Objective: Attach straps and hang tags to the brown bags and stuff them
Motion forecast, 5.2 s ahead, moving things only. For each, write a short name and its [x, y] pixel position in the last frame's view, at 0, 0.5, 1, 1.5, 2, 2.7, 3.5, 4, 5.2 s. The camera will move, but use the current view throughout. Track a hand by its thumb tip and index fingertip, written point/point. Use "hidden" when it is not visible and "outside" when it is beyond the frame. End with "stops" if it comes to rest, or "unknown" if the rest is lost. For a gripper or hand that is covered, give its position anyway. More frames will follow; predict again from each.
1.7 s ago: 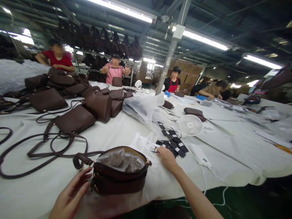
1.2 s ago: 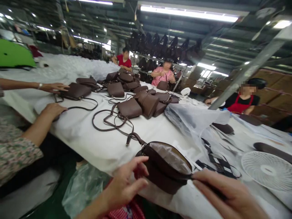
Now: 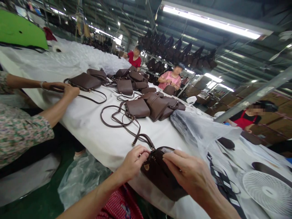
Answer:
brown zippered bag with strap: [164, 173] [168, 174] [167, 173] [166, 173] [168, 178] [166, 175] [174, 156] [181, 157] [166, 171]
black hang tag: [176, 167] [174, 167] [173, 170] [170, 171] [154, 171] [156, 173] [154, 153] [153, 142] hidden
left hand: [148, 155]/[151, 157] [151, 150]/[155, 154] [153, 152]/[155, 151] [151, 148]/[150, 151] [142, 143]/[143, 144] [147, 142]/[145, 142] [144, 141]/[143, 143] [142, 140]/[144, 136] [145, 144]/[146, 138]
right hand: [165, 158]/[164, 164] [162, 145]/[165, 150] [158, 145]/[160, 149] [156, 145]/[155, 146] [148, 143]/[144, 146] [149, 140]/[146, 145] unknown

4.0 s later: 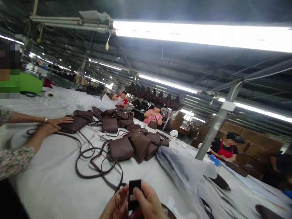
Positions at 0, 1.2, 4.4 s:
brown zippered bag with strap: [167, 214] outside outside
black hang tag: [135, 194] hidden outside
left hand: [123, 193]/[127, 186] [126, 200]/[129, 189] [145, 134]/[146, 141]
right hand: [134, 187]/[129, 190] [125, 198]/[121, 202] unknown

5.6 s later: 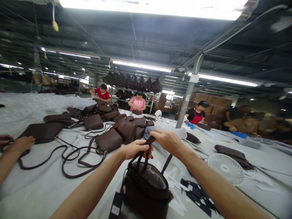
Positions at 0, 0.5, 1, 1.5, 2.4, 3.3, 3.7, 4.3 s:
brown zippered bag with strap: [146, 195] [146, 190] [148, 189] [148, 188] [147, 192] [146, 193] [146, 191] [141, 185]
left hand: [152, 149]/[152, 150] [155, 148]/[151, 153] [152, 137]/[150, 145] [134, 130]/[133, 137] [152, 147]/[146, 151] [157, 156]/[150, 156] [153, 167]/[152, 165] [134, 145]/[128, 147]
right hand: [155, 138]/[152, 137] [158, 140]/[160, 142] [155, 149]/[152, 150] [162, 156]/[166, 163] [164, 148]/[165, 152] [154, 151]/[144, 140] [151, 162]/[149, 156] [183, 176]/[182, 179]

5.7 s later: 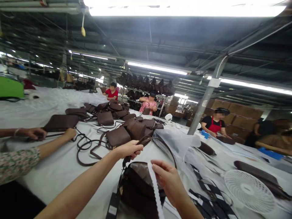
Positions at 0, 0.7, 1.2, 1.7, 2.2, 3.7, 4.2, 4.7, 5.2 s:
brown zippered bag with strap: [141, 189] [138, 187] [140, 188] [141, 183] [139, 182] [144, 181] [145, 189] [145, 186] [147, 171]
white tie strip: [156, 189] [152, 180] [158, 178] [154, 168] [150, 161] [152, 153] stops
left hand: [146, 149]/[141, 149] [144, 146]/[139, 145] [144, 145]/[138, 144] [143, 146]/[139, 145] [147, 155]/[149, 137] [154, 151]/[152, 158] [152, 151]/[157, 149] [152, 153]/[154, 150] [148, 152]/[151, 154]
right hand: [152, 164]/[151, 162] [142, 153]/[141, 158] [151, 152]/[147, 160] [147, 157]/[147, 156] [147, 152]/[146, 152] [155, 152]/[153, 157] [152, 150]/[153, 149] [154, 150]/[155, 149] [154, 147]/[154, 150]

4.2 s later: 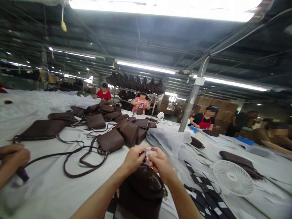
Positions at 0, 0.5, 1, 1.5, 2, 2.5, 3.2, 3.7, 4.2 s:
brown zippered bag with strap: [141, 195] [141, 192] [143, 175] [141, 179] [139, 194] [141, 192] [141, 193] [142, 185] [146, 186]
white tie strip: [150, 155] [149, 155] [148, 155] [145, 159] [148, 148] [151, 148] [149, 162] [150, 161] [143, 182]
left hand: [146, 154]/[152, 150] [146, 155]/[149, 152] [143, 155]/[146, 156] [143, 155]/[145, 157] [144, 163]/[152, 153] [141, 158]/[150, 154] [147, 169]/[155, 161] [142, 160]/[143, 160] [140, 198]/[150, 192]
right hand: [147, 153]/[147, 151] [148, 153]/[150, 151] [148, 149]/[149, 152] [150, 149]/[149, 152] [148, 141]/[149, 141] [148, 136]/[150, 133] [148, 145]/[152, 132] [151, 165]/[147, 163] [151, 177]/[145, 175]

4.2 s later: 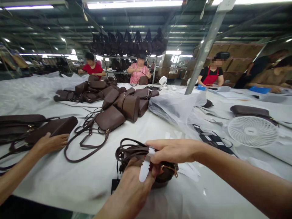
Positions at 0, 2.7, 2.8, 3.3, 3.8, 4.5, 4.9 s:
brown zippered bag with strap: [151, 167] [154, 164] [156, 164] [156, 165] [157, 163] [156, 167] [154, 160]
left hand: [145, 177]/[157, 168] [147, 169]/[146, 172] [149, 169]/[148, 172] [149, 170]/[149, 163] [152, 169]/[148, 166] [161, 146]/[167, 142] [151, 133]/[150, 136]
right hand: [155, 161]/[147, 160] [157, 161]/[155, 162] [166, 159]/[160, 160] [167, 152]/[151, 139] [201, 152]/[201, 149] [170, 139]/[164, 139] [178, 144]/[174, 145]

